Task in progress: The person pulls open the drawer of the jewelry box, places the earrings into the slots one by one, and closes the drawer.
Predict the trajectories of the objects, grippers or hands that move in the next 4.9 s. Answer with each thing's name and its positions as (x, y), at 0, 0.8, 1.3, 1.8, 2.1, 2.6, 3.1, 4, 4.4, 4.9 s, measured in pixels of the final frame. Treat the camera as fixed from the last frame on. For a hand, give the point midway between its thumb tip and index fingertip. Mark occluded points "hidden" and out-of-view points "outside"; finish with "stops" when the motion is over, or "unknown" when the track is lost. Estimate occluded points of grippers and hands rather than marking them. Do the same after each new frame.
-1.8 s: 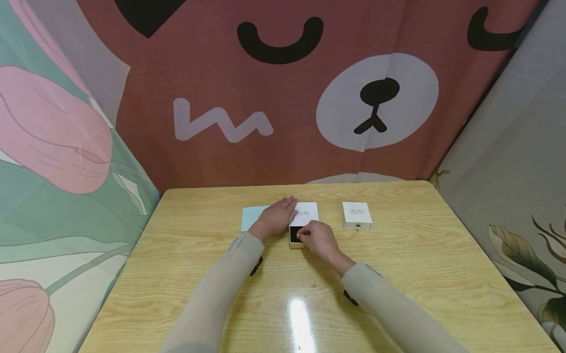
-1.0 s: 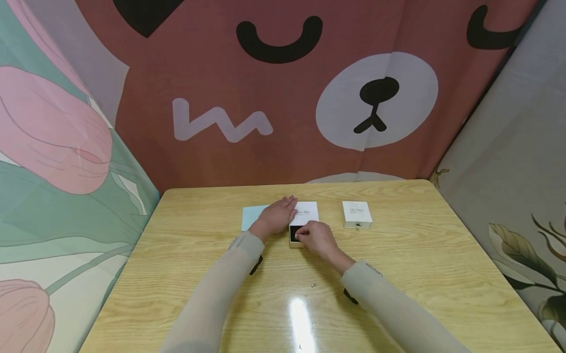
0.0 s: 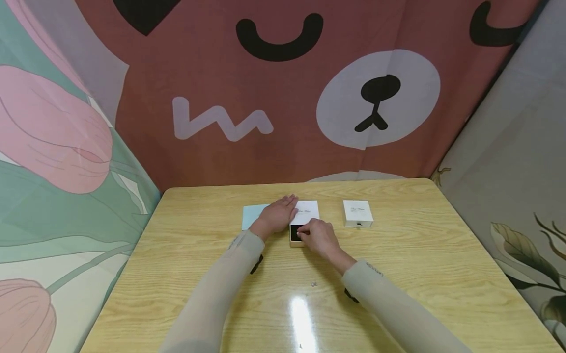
right hand: (300, 234) (299, 234) (300, 235) (300, 235) (301, 234) (305, 234) (309, 247) (314, 278) (315, 283) (315, 286)

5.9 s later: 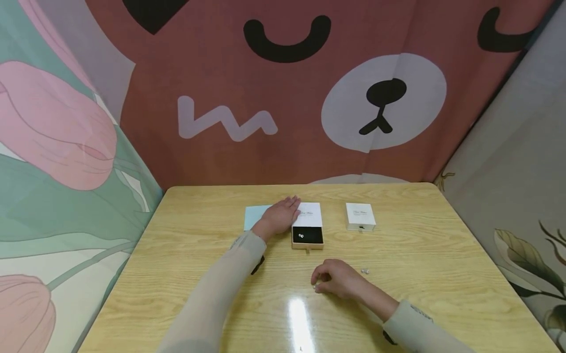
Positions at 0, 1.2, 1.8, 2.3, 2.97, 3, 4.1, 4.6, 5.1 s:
small silver earring: (315, 286) (314, 287) (316, 257) (316, 243) (314, 236) stops
right hand: (317, 290) (316, 284) (319, 258) (319, 246) (317, 237) stops

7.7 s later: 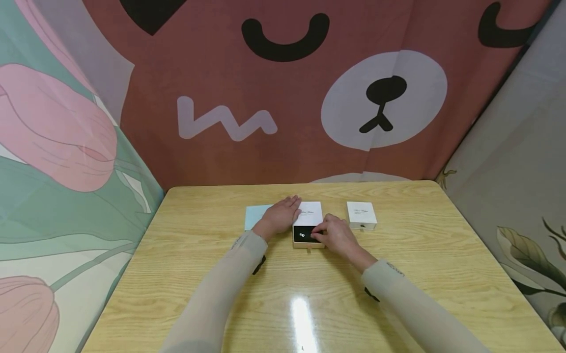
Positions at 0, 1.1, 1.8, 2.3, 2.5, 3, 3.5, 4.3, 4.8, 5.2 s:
right hand: (313, 237) (314, 236) (314, 231) (314, 234) (314, 238) (314, 248) (313, 253) stops

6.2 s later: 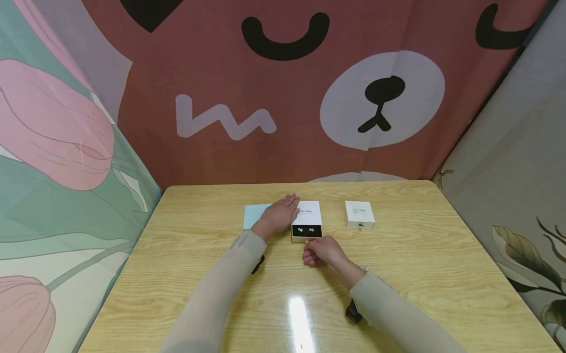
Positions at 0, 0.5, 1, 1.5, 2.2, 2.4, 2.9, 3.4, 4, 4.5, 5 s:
right hand: (306, 249) (307, 247) (307, 246) (307, 245) (306, 242) (306, 241) stops

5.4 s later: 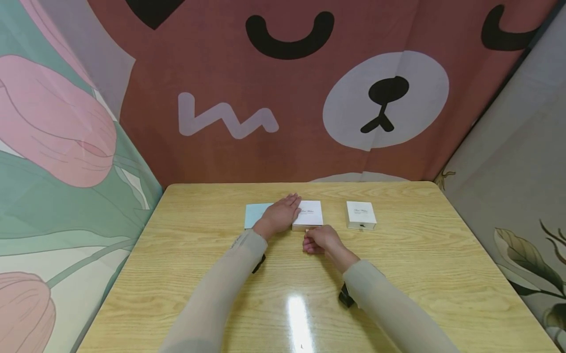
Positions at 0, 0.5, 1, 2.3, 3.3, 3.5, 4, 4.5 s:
right hand: (308, 237) (308, 236) (307, 236) (308, 236) (336, 235) (344, 234) (360, 234) (365, 235)

